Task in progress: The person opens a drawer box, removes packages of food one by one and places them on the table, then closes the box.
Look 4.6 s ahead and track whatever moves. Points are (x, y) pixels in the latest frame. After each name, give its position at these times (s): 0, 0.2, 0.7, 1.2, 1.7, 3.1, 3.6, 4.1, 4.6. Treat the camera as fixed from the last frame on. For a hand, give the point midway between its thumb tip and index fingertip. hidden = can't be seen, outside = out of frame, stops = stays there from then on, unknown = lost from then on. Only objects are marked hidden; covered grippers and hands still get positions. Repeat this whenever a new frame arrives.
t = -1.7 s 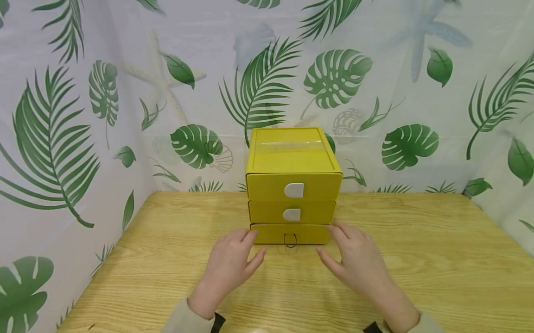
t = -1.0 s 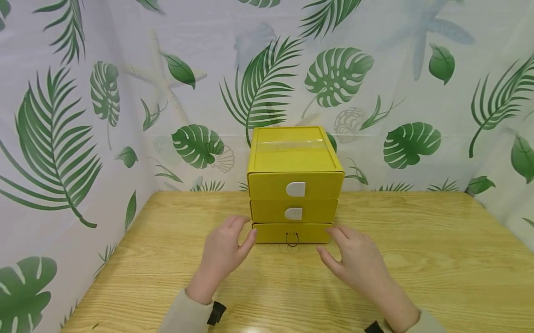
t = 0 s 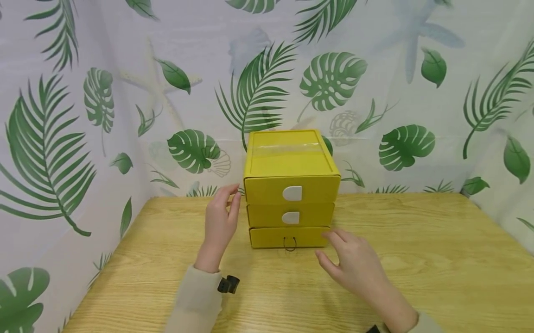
left hand: (251, 188) (251, 184) (254, 178) stops
right hand: (323, 239) (322, 238) (324, 236) (324, 229) (314, 214) (297, 190) stops

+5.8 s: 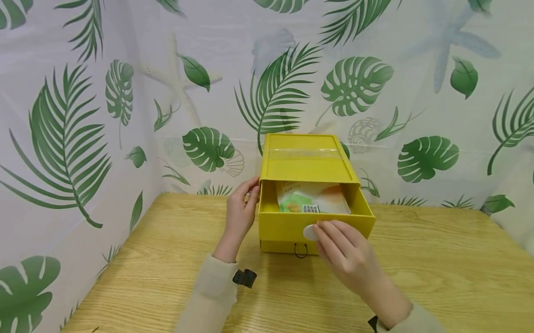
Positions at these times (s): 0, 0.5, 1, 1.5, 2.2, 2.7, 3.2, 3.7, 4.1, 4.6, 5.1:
yellow drawer with white tab handle: (315, 217) (318, 229) (318, 230) (319, 234) (321, 239) stops
green and white corn starch packet: (312, 200) (312, 200) (312, 200) (312, 200) (312, 200) (312, 200) (312, 200) (312, 200) (314, 218) (309, 218) (303, 218)
right hand: (319, 226) (323, 240) (324, 244) (325, 249) (327, 262) (327, 263) (334, 231) (339, 205) (343, 217) (338, 218) (335, 215)

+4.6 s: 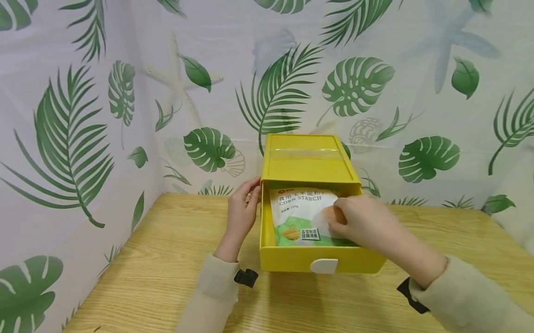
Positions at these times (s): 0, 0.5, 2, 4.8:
right hand: (339, 218) (336, 215) (328, 202) unknown

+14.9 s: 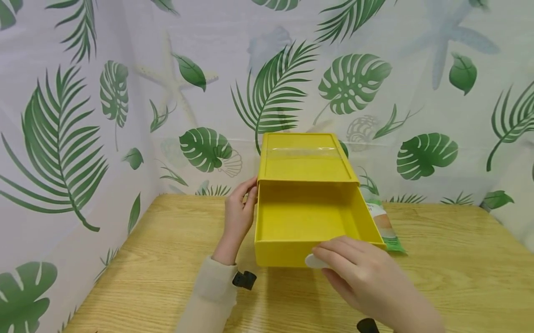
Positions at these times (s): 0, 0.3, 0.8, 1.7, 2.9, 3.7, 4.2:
yellow drawer with white tab handle: (317, 229) (314, 221) (311, 209) (308, 198) stops
right hand: (320, 253) (317, 239) (311, 216) (307, 202) (307, 216) (304, 224) (304, 225)

